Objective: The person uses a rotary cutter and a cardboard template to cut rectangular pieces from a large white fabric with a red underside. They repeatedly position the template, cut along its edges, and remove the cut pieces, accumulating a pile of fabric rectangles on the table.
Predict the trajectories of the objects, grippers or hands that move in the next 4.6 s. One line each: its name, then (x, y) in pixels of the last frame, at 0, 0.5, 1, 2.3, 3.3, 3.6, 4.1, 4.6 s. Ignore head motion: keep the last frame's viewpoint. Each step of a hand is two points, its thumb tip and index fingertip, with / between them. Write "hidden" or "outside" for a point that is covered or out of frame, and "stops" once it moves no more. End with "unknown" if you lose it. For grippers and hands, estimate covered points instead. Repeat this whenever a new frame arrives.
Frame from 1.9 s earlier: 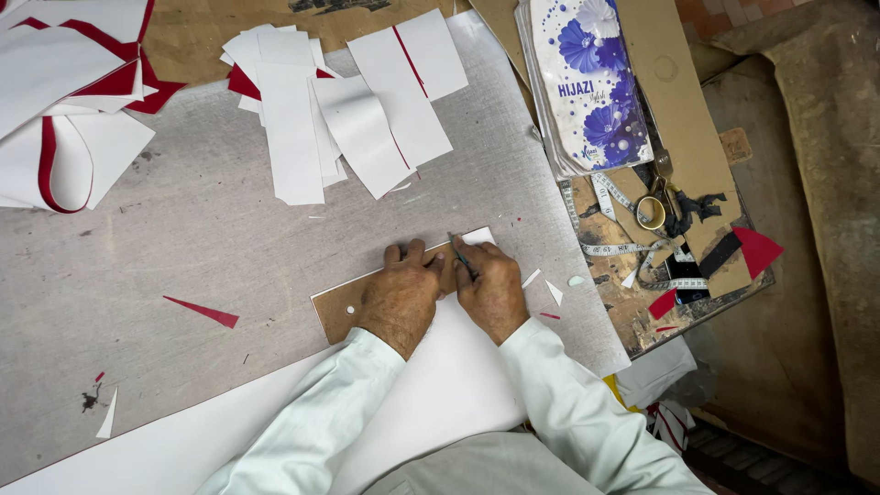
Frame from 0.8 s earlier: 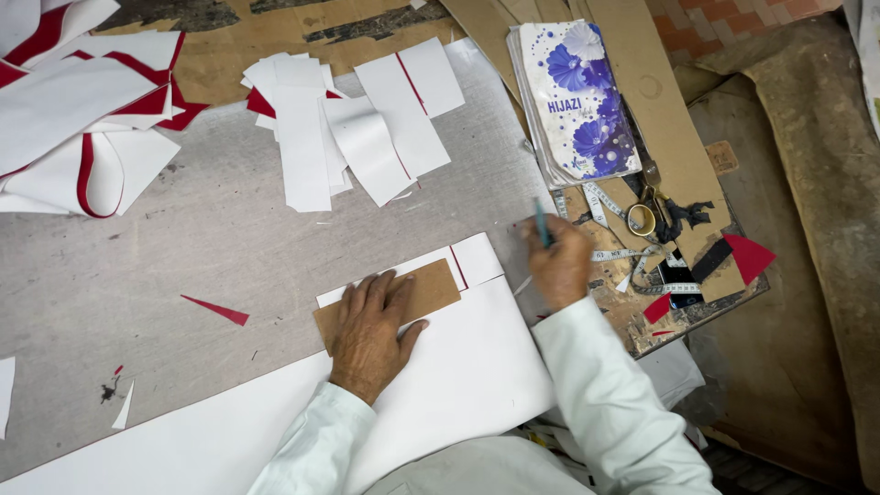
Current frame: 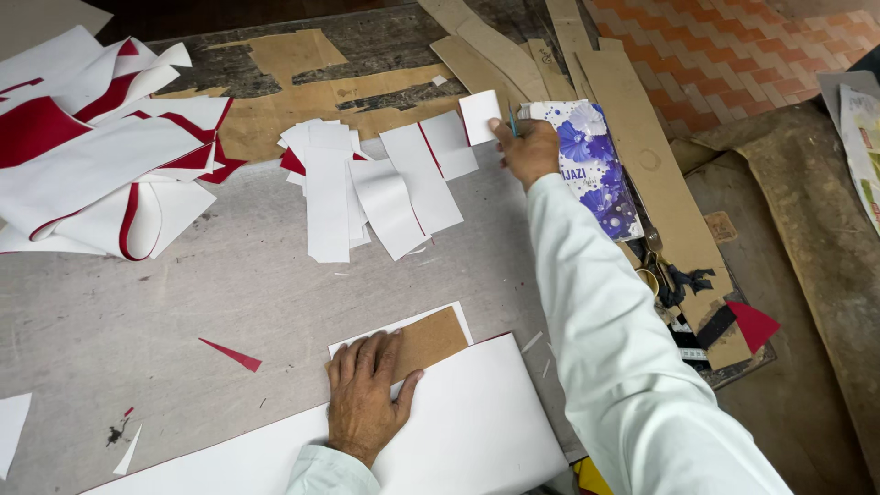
brown cardboard template: (406, 351) (451, 485) (248, 329) (227, 296) (232, 288) (288, 320) (207, 401) (201, 403)
teal-handled cutter: (514, 125) (394, 344) (444, 188) (568, 326) (468, 356) (424, 391) (287, 420) (274, 419)
large white fabric sheet with red underside: (330, 454) (330, 454) (330, 454) outside (360, 449) stops
small square white fabric offcut: (480, 117) (459, 136) stops
white and red fabric rectangle: (399, 323) (373, 359) (367, 180) stops
left hand: (419, 375)/(396, 333) (433, 488)/(429, 470) (192, 398)/(146, 359) outside/(26, 492) (249, 331)/(189, 305) (246, 363)/(239, 336) (164, 471)/(122, 441) (129, 457)/(116, 441)
right hand: (489, 125)/(494, 139) (392, 361)/(396, 332) (421, 201)/(437, 192) (553, 322)/(567, 331) (449, 350)/(459, 345) (378, 389)/(391, 354) (290, 422)/(272, 400) (276, 414)/(271, 396)

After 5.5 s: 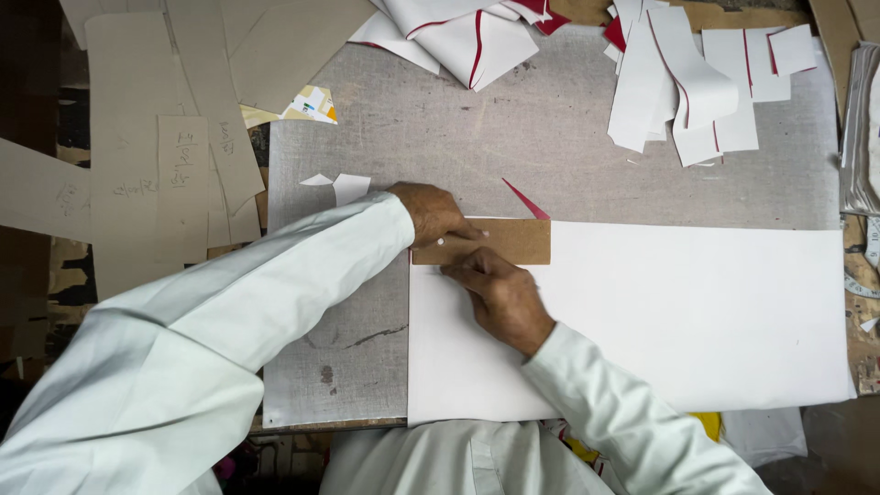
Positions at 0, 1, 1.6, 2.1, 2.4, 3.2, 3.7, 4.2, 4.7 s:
brown cardboard template: (488, 241) (491, 246) (449, 246) (454, 283) (457, 306) (599, 256) (588, 249) (586, 243) (595, 240)
teal-handled cutter: (465, 276) (566, 273) (546, 264) (553, 284) (517, 227) (689, 266) (654, 274) (651, 270) (613, 277)
white and red fabric rectangle: hidden hidden hidden (468, 240) (464, 241) (655, 112) stops
left hand: (465, 242)/(475, 243) (486, 252)/(503, 235) (507, 263)/(528, 247) (509, 274)/(526, 246) (517, 342)/(507, 288) (622, 292)/(620, 237) (549, 271)/(545, 253) (549, 266)/(544, 248) (560, 248)/(593, 237)
right hand: (470, 285)/(453, 272) (573, 282)/(566, 263) (545, 262)/(548, 235) (552, 290)/(548, 265) (509, 249)/(517, 222) (646, 265)/(652, 247) (643, 274)/(660, 252) (646, 269)/(657, 243) (628, 290)/(611, 272)

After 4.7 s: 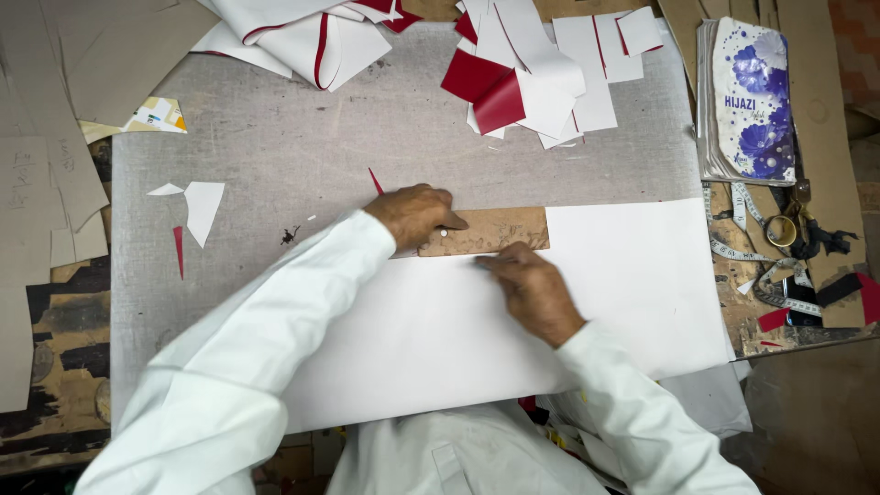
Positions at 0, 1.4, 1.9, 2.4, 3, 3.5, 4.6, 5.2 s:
brown cardboard template: (481, 231) (448, 243) (460, 245) (454, 106) (464, 114) (464, 114) (458, 104) (472, 200)
teal-handled cutter: (488, 264) (542, 236) (548, 286) (552, 289) (692, 205) (709, 221) (524, 76) (627, 155)
large white fabric sheet with red underside: (481, 327) (481, 327) (481, 327) (481, 327) (497, 313) (526, 315) (455, 288) (455, 288)
white and red fabric rectangle: hidden hidden hidden (457, 86) (475, 89) (475, 89) (470, 63) (551, 36)
left hand: (435, 240)/(468, 226) (500, 254)/(516, 231) (512, 256)/(504, 224) (516, 136)/(535, 87) (318, 351)/(247, 334) (299, 318)/(274, 323) (463, 124)/(430, 57) (417, 191)/(421, 176)
right hand: (505, 276)/(485, 259) (537, 236)/(539, 212) (545, 289)/(546, 265) (547, 290)/(547, 265) (670, 240)/(692, 196) (676, 236)/(689, 228) (500, 105)/(518, 64) (583, 162)/(600, 137)

